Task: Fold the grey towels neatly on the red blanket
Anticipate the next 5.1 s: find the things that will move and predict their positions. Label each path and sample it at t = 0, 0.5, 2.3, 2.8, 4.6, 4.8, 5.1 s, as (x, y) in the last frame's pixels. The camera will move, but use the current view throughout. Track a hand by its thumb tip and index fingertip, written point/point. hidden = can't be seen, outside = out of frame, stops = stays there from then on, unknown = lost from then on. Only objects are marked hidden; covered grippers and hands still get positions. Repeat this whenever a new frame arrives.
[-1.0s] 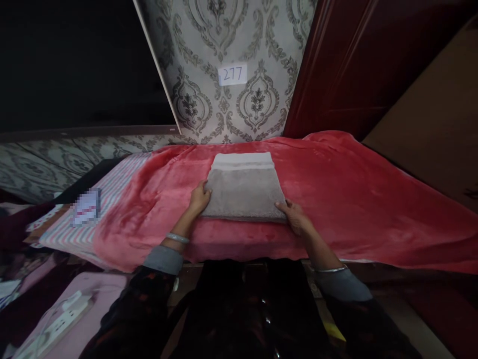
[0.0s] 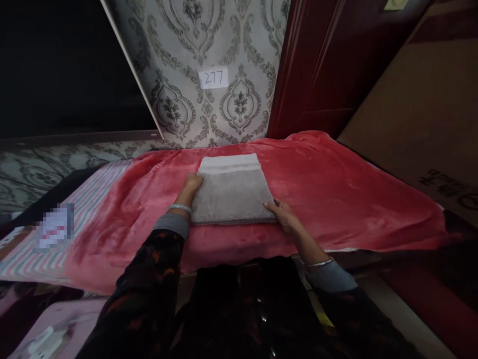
grey towel with white border: (232, 189) (232, 189) (230, 189) (199, 219) (230, 206) stops
left hand: (203, 175)/(200, 177) (210, 177)/(204, 169) (229, 215)/(236, 211) (151, 253)/(162, 240) (189, 197)/(183, 188) unknown
right hand: (263, 204)/(263, 200) (264, 201)/(263, 200) (260, 200)/(258, 201) (249, 188)/(247, 189) unknown

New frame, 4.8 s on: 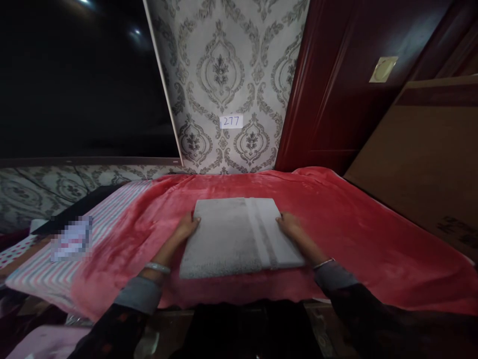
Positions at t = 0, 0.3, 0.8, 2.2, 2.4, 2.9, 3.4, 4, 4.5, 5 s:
right hand: (270, 217)/(271, 212) (239, 208)/(242, 195) (247, 211)/(251, 200) (259, 246)/(262, 230) (263, 250)/(266, 233) (237, 217)/(235, 206) (235, 208)/(236, 200) (227, 235)/(222, 222) (227, 244)/(223, 229) (229, 266)/(224, 246)

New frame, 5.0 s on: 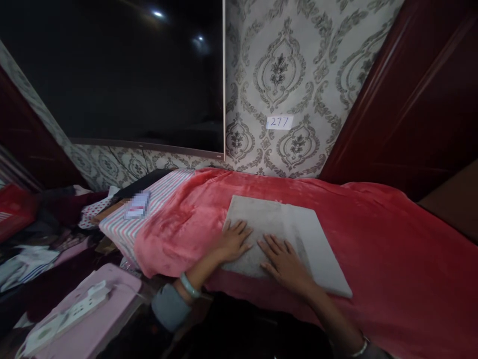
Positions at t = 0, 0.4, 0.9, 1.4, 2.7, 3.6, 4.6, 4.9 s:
left hand: (251, 246)/(253, 230) (252, 221)/(254, 208) (254, 205)/(253, 198) (295, 221)/(297, 210) (297, 203)/(288, 205) (276, 224)/(279, 216) (235, 216)/(232, 222) (238, 219)/(242, 213)
right hand: (259, 262)/(255, 242) (253, 272)/(245, 247) (255, 275)/(246, 248) (276, 275)/(270, 246) (276, 273)/(271, 246) (278, 276)/(273, 251) stops

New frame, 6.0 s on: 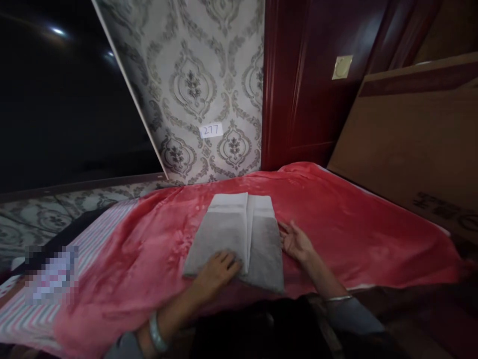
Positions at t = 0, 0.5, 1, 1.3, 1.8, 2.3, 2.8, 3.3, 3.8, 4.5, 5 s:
left hand: (230, 265)/(243, 262) (236, 269)/(249, 259) (205, 265)/(205, 253) (205, 256)/(199, 248) (202, 260)/(199, 248) (203, 261)/(200, 248) (201, 262)/(200, 249) (217, 255)/(217, 241) (235, 269)/(239, 248) (239, 274)/(245, 253) (244, 289)/(245, 257)
right hand: (281, 221)/(270, 229) (268, 218)/(267, 205) (281, 239)/(286, 225) (281, 250)/(278, 234) (255, 283)/(246, 263) (262, 278)/(247, 267) (263, 278)/(247, 269) (243, 251)/(235, 240) (237, 222)/(234, 210) (225, 213)/(222, 205) (234, 201)/(237, 197)

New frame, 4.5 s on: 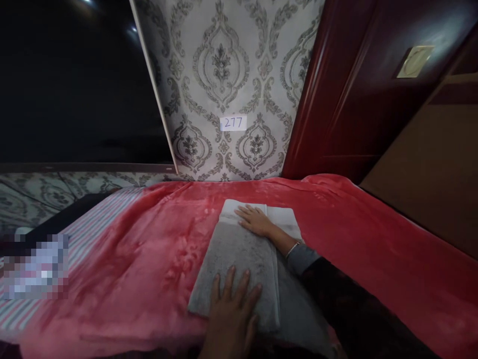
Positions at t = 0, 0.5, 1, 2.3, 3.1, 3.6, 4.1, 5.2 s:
left hand: (252, 312)/(264, 287) (257, 332)/(263, 292) (260, 322)/(267, 297) (271, 304)/(287, 292) (278, 287)/(282, 267) (264, 270)/(269, 253) (279, 230)/(286, 219) (281, 229)/(283, 217)
right hand: (238, 223)/(234, 212) (249, 210)/(252, 205) (254, 206)/(256, 200) (276, 255)/(273, 237) (311, 285)/(302, 260) (277, 289)/(268, 262) (278, 293)/(263, 269) (279, 287)/(267, 267)

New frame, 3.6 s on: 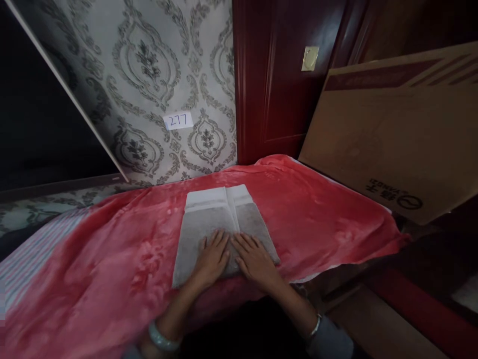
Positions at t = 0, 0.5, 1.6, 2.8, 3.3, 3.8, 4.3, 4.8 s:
left hand: (225, 249)/(229, 234) (237, 213)/(242, 202) (237, 212)/(239, 201) (186, 263)/(178, 247) stops
right hand: (237, 259)/(227, 241) (238, 262)/(224, 247) (237, 257)/(227, 245) (268, 246)/(269, 231) stops

